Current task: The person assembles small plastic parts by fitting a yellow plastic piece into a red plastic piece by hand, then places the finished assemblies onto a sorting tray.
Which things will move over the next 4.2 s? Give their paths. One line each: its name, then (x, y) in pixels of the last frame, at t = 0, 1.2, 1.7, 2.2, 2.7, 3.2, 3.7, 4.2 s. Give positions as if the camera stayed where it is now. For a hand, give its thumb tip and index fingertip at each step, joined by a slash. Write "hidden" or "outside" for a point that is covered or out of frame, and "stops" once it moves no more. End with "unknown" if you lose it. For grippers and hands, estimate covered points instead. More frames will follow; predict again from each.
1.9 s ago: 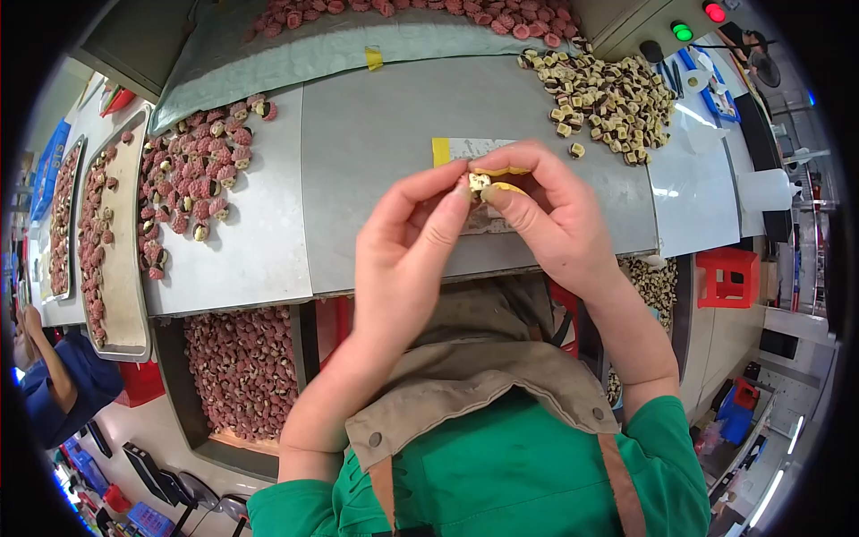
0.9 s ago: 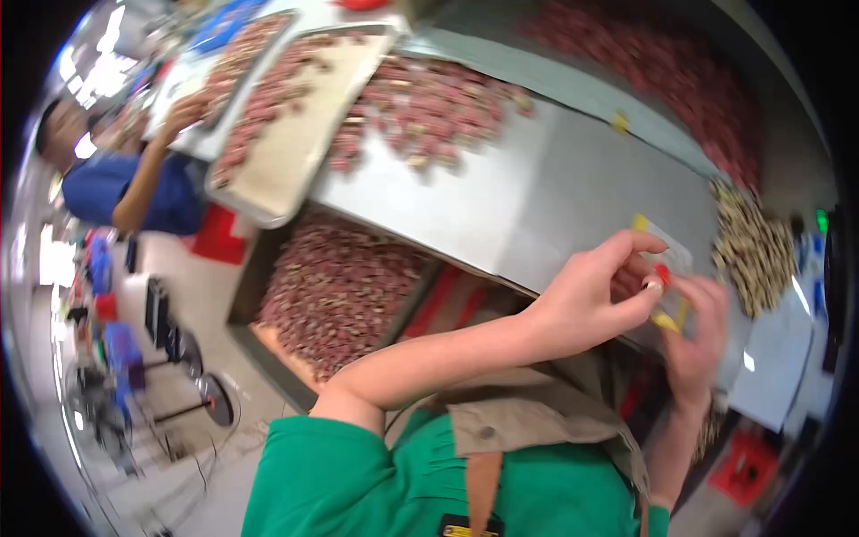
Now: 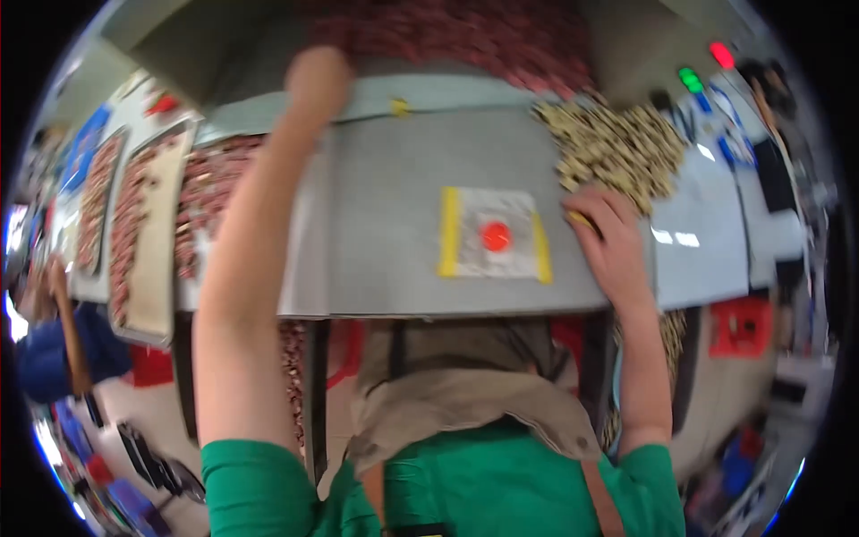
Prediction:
pink-red textured plastic shell: hidden (475, 238) (470, 233) (469, 229) (475, 235) (502, 248) (511, 264) (512, 269)
yellow and brown plastic piece: (571, 210) (571, 210) (508, 238) (493, 237) (480, 233) (507, 243) (522, 271) (519, 276)
left hand: (351, 67)/(336, 61) (456, 235)/(481, 214) (448, 233)/(473, 206) (448, 233)/(469, 203) (457, 232)/(483, 207) (486, 239)/(504, 219) (515, 273)/(496, 209) (519, 281)/(508, 231)
right hand: (581, 222)/(577, 200) (575, 233)/(569, 206) (534, 244)/(524, 223) (516, 243)/(504, 226) (512, 238)/(498, 216) (513, 258)/(514, 233) (501, 286)/(511, 253) (509, 280)/(522, 256)

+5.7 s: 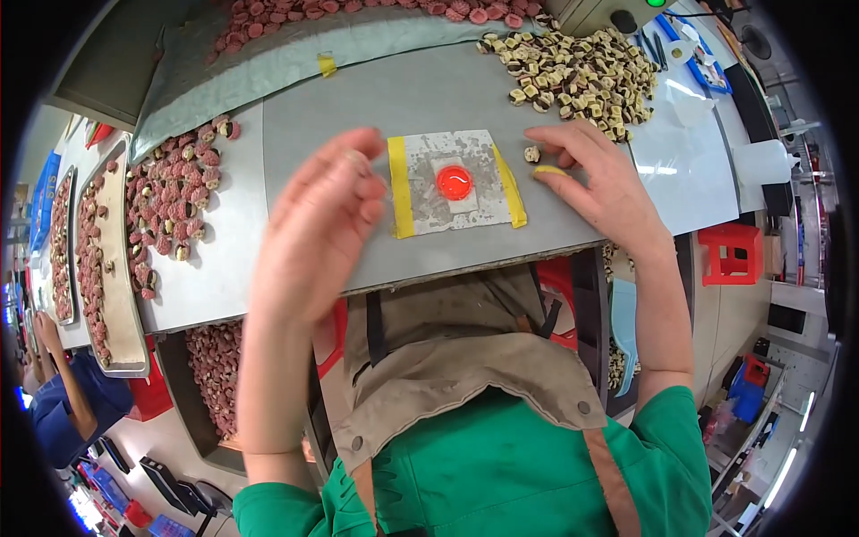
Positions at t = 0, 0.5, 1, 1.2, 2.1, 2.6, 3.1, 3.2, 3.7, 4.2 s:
pink-red textured plastic shell: (360, 164) (398, 194) (398, 190) (397, 191) (436, 204) (464, 218) hidden hidden hidden hidden
yellow and brown plastic piece: (532, 154) (454, 178) (448, 179) (448, 183) (444, 199) (474, 222) hidden hidden hidden hidden
left hand: (342, 157)/(368, 132) (366, 194)/(396, 161) (364, 193)/(392, 161) (365, 194)/(392, 159) (420, 212)/(416, 175) (469, 236)/(435, 164) (178, 184)/(180, 165) (112, 214)/(111, 206) (249, 55)/(243, 39) (323, 16)/(316, 5)
right hand: (549, 173)/(539, 147) (480, 188)/(466, 166) (478, 186)/(455, 167) (476, 189)/(454, 172) (447, 221)/(447, 182) (459, 236)/(463, 203) (519, 183)/(522, 146) (545, 143)/(545, 110) (527, 121)/(518, 100) (542, 171)/(533, 138)

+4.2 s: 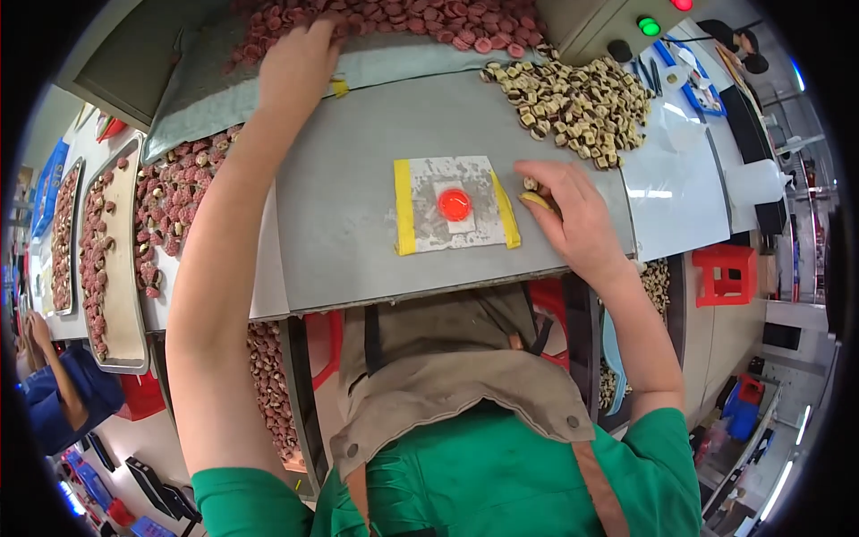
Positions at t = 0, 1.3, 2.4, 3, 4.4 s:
yellow and brown plastic piece: (530, 184) (446, 209) (456, 215) (429, 220) (439, 217)
left hand: (336, 42)/(331, 31) (371, 217)/(397, 186) (391, 222)/(413, 197) (407, 234)/(417, 207) (393, 220)/(417, 197)
right hand: (535, 199)/(527, 169) (470, 218)/(454, 196) (470, 223)/(456, 198) (439, 242)/(437, 211) (448, 227)/(442, 203)

